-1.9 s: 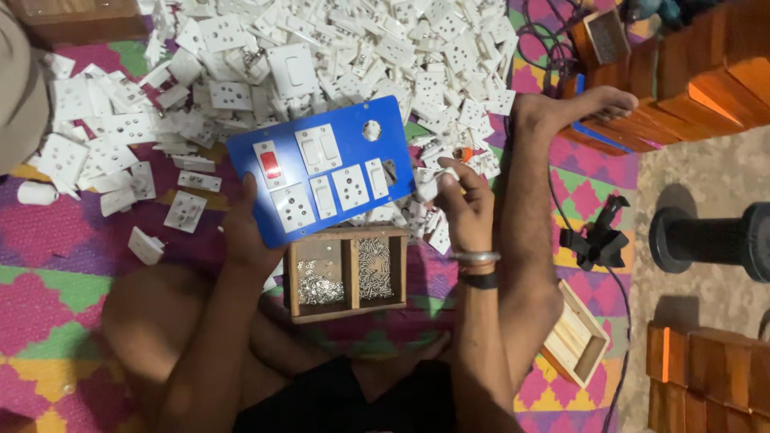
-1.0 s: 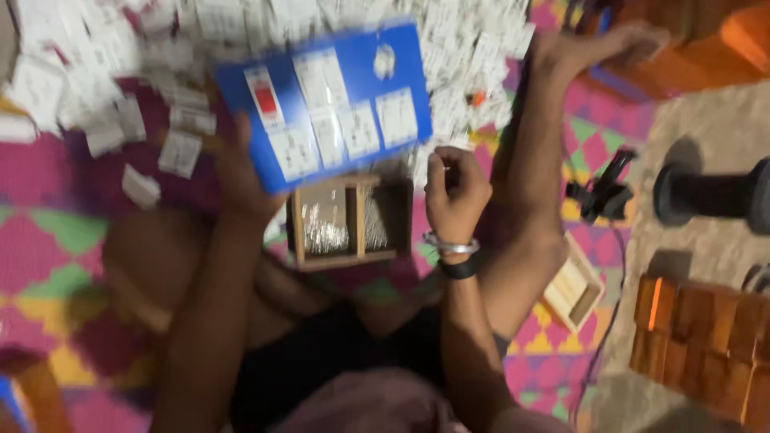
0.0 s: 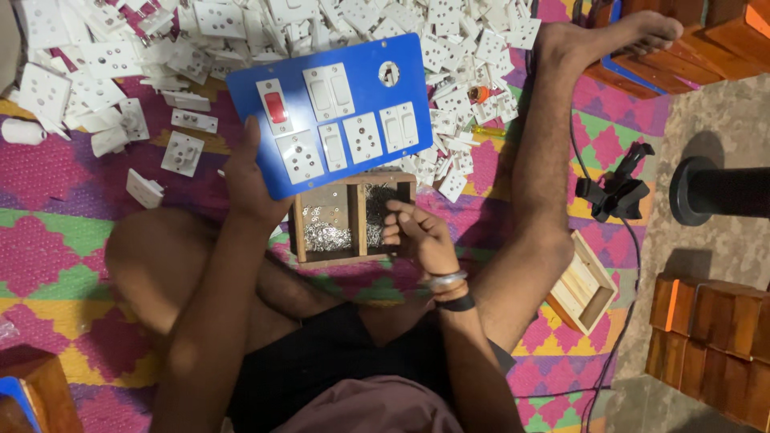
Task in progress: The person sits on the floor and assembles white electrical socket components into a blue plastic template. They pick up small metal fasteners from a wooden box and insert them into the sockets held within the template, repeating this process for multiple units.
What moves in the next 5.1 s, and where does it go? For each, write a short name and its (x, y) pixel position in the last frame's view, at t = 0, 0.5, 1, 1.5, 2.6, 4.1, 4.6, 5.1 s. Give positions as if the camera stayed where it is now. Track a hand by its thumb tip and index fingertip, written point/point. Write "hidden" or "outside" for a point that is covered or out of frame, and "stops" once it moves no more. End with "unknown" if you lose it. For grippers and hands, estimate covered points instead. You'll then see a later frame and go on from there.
blue plastic switchboard plate: (332, 114) (337, 118) (342, 121) (316, 96) (329, 113) (347, 128) (347, 133) (324, 110)
white rocker switch: (408, 125) (413, 129) (417, 132) (396, 92) (404, 119) (419, 135) (418, 140) (401, 115)
small metal screw: (396, 213) (419, 163) (419, 151) hidden hidden hidden hidden hidden
left hand: (249, 120)/(282, 103) (252, 122)/(288, 106) (257, 125)/(295, 110) (231, 107)/(257, 83) (249, 119)/(285, 100) (280, 145)/(308, 130) (263, 133)/(300, 117) (243, 120)/(275, 101)
right hand: (403, 214)/(391, 204) (431, 166)/(426, 159) (422, 157)/(431, 150) (393, 202)/(389, 194) (387, 251)/(384, 238) (410, 162)/(414, 160) (411, 161)/(414, 154) (373, 231)/(371, 224)

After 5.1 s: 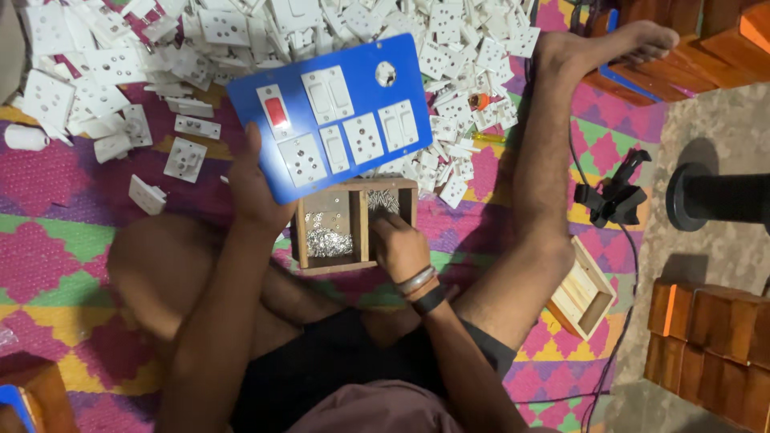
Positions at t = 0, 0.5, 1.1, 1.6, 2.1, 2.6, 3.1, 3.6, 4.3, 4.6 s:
blue plastic switchboard plate: (331, 117) (349, 130) (361, 142) (364, 148) (335, 105) (341, 128) (356, 131) (362, 139) (363, 147) (368, 164)
white rocker switch: (407, 123) (422, 143) (431, 158) (432, 165) (412, 115) (411, 138) (425, 145) (425, 154) (430, 163) (432, 182)
small metal screw: hidden (429, 196) (432, 140) hidden hidden hidden hidden hidden hidden hidden
small metal screw: hidden hidden hidden hidden hidden hidden (430, 151) (412, 139) hidden hidden
left hand: (250, 126)/(282, 107) (272, 140)/(299, 125) (277, 141)/(314, 132) (279, 142)/(314, 132) (251, 120)/(278, 103) (259, 130)/(293, 113) (274, 130)/(310, 124) (284, 135)/(317, 121) (280, 142)/(312, 130) (286, 154)/(319, 148)
right hand: (377, 235)/(375, 228) (431, 197)/(433, 196) (438, 148)/(440, 141) (434, 147)/(449, 123) (387, 236)/(385, 226) (385, 231)/(388, 215) (442, 155)/(434, 146) (420, 147)/(421, 139) (424, 150)/(437, 134) (420, 168)/(435, 149)

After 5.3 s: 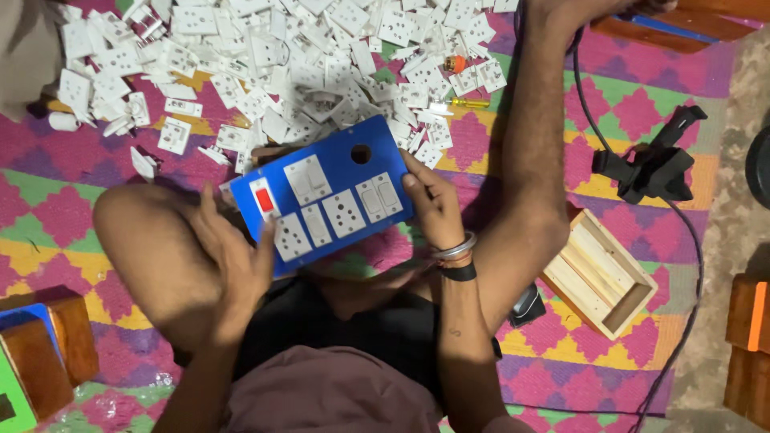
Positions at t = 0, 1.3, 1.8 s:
blue plastic switchboard plate: (322, 195) (284, 267) (236, 288)
white rocker switch: (387, 194) (273, 211) (200, 232)
left hand: (274, 219)/(233, 182) (236, 274)/(283, 242) (180, 312)/(200, 294)
right hand: (405, 180)/(399, 155) (340, 178)/(332, 170) (303, 232)/(294, 227)

